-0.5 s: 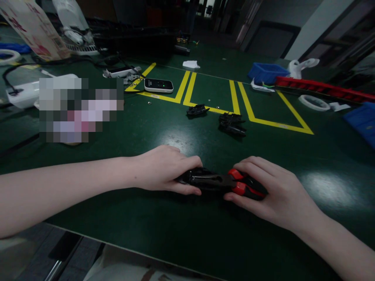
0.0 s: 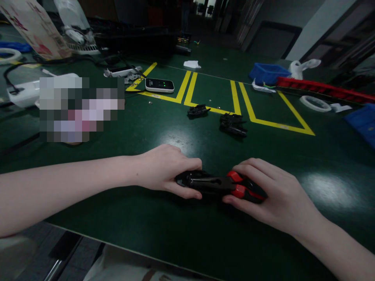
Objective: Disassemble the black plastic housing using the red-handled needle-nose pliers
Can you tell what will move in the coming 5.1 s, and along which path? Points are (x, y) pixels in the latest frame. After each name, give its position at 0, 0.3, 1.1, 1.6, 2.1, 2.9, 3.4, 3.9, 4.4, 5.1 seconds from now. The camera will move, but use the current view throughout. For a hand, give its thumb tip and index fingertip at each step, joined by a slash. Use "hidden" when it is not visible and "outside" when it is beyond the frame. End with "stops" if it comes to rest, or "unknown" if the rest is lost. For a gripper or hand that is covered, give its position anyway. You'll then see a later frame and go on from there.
red-handled needle-nose pliers: (231, 185) (232, 185) (229, 185) (228, 185) (230, 185) (229, 182) (229, 182) (248, 169) (250, 166) (260, 141)
black plastic housing: (192, 181) (192, 182) (191, 182) (191, 182) (193, 181) (193, 179) (193, 179) (195, 175) (201, 170) (217, 149)
left hand: (198, 197)/(187, 176) (199, 201)/(185, 179) (199, 203)/(187, 179) (200, 201)/(186, 179) (200, 199)/(187, 177) (199, 198)/(189, 175) (201, 197)/(187, 174) (202, 189)/(185, 172) (207, 185)/(195, 172) (233, 149)/(227, 148)
right hand: (224, 194)/(231, 174) (226, 196)/(233, 174) (222, 198)/(227, 175) (222, 199)/(228, 176) (224, 197)/(229, 174) (222, 194)/(228, 173) (222, 191)/(229, 172) (240, 178)/(245, 161) (245, 168)/(257, 150) (253, 144)/(264, 124)

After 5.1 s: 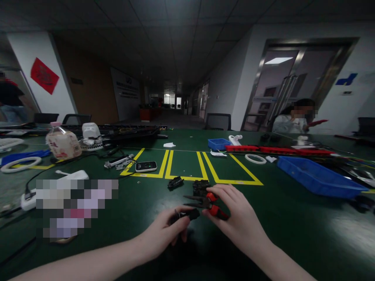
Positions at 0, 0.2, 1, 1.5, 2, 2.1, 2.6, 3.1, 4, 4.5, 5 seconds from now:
red-handled needle-nose pliers: (207, 205) (215, 207) (204, 230) (203, 228) (214, 220) (211, 227) (211, 231) stops
black plastic housing: (185, 216) (182, 219) (178, 223) (180, 228) (178, 224) (176, 223) (177, 225) (177, 226) (176, 227) (176, 229) (176, 231)
left hand: (192, 215)/(195, 213) (191, 221)/(193, 219) (188, 236)/(190, 216) (190, 250)/(200, 211) (189, 248)/(192, 214) (190, 250)/(189, 213) (192, 252)/(188, 214) (192, 251)/(188, 213) (191, 251)/(189, 215) (190, 249)/(195, 216) (183, 243)/(194, 221)
right hand: (205, 207)/(205, 192) (211, 209)/(210, 191) (193, 244)/(187, 216) (190, 246)/(185, 215) (207, 227)/(208, 216) (213, 228)/(208, 217) (219, 234)/(211, 227) (218, 234)/(211, 226) (215, 235)/(212, 228) (215, 236)/(210, 230) (213, 238)/(212, 236)

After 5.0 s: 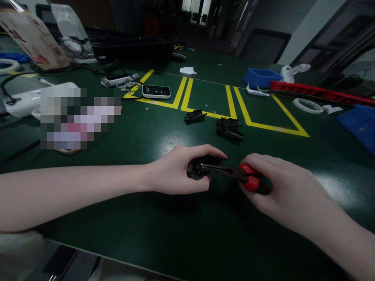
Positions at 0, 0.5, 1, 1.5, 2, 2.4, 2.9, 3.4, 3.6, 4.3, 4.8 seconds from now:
black plastic housing: (200, 167) (202, 167) (201, 176) (201, 178) (202, 177) (201, 177) (203, 179) (204, 175) (203, 175) (204, 185) (203, 185)
left hand: (210, 180)/(227, 162) (212, 187)/(227, 145) (209, 200)/(233, 168) (215, 200)/(234, 170) (213, 202)/(234, 169) (210, 201)/(233, 170) (208, 204)/(233, 178) (220, 202)/(232, 169) (219, 201)/(229, 175) (223, 215)/(224, 192) (224, 216)/(221, 195)
right hand: (246, 181)/(245, 179) (253, 179)/(248, 173) (252, 175)/(246, 171) (245, 176)/(240, 173) (250, 176)/(244, 172) (246, 177)/(242, 175) (244, 175)/(246, 173) (245, 175)/(248, 173) (242, 176)/(245, 174) (244, 177)/(248, 175) (242, 171)/(244, 166)

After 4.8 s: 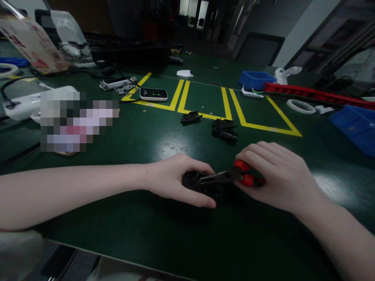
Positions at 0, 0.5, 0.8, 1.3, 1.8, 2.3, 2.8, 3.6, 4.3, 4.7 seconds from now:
red-handled needle-nose pliers: (236, 175) (233, 174) (240, 168) (237, 173) (235, 174) (238, 176) (235, 176) (239, 175) stops
black plastic housing: (198, 183) (198, 182) (198, 168) (196, 164) (197, 164) (197, 165) (196, 168) (197, 178) stops
left hand: (217, 211)/(216, 192) (218, 210)/(215, 191) (217, 188)/(223, 163) (209, 178)/(220, 151) (209, 178)/(219, 153) (210, 178)/(217, 156) (212, 181)/(213, 166) (218, 203)/(213, 189) (216, 199)/(219, 181) (217, 200)/(220, 181)
right hand: (236, 170)/(237, 165) (234, 169)/(234, 164) (237, 170)/(239, 164) (227, 183)/(239, 171) (227, 180)/(239, 176) (232, 180)/(243, 175) (230, 179)/(242, 175) (235, 176)/(241, 170) (231, 181)/(238, 173) (233, 180)/(241, 173)

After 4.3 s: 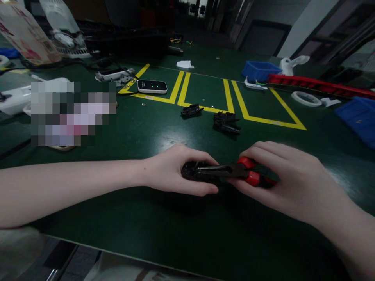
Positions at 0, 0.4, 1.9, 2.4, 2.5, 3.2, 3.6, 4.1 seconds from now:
red-handled needle-nose pliers: (241, 172) (244, 170) hidden hidden hidden (247, 163) (253, 161) (250, 156)
black plastic housing: (199, 173) (198, 172) (205, 160) (204, 160) (205, 160) (207, 164) (207, 164) (202, 148)
left hand: (218, 194)/(221, 176) (219, 196)/(222, 176) (215, 179)/(226, 143) (212, 178)/(225, 141) (211, 179)/(227, 144) (203, 188)/(233, 153) (208, 192)/(221, 157) (212, 171)/(215, 141)

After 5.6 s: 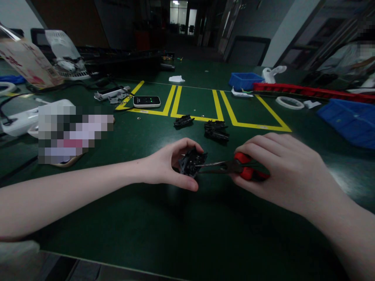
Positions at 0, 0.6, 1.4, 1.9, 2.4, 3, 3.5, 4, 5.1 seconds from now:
red-handled needle-nose pliers: (237, 167) (234, 170) (234, 176) (234, 177) (234, 178) (235, 178) (236, 175) (235, 177) (233, 180)
black plastic housing: (192, 162) (189, 163) (188, 171) (189, 175) (188, 176) (188, 170) (189, 168) (189, 171) (188, 176)
left hand: (198, 187)/(202, 153) (197, 191)/(200, 152) (201, 199)/(205, 159) (202, 207)/(202, 164) (204, 207)/(201, 164) (204, 202)/(204, 157) (203, 200)/(204, 154) (202, 202)/(207, 158) (203, 208)/(207, 165)
right hand: (236, 166)/(238, 156) (230, 172)/(236, 166) (230, 177)/(238, 172) (227, 179)/(233, 173) (227, 180)/(235, 177) (230, 179)/(235, 176) (232, 179)/(238, 175) (232, 179)/(238, 174) (229, 183)/(238, 178)

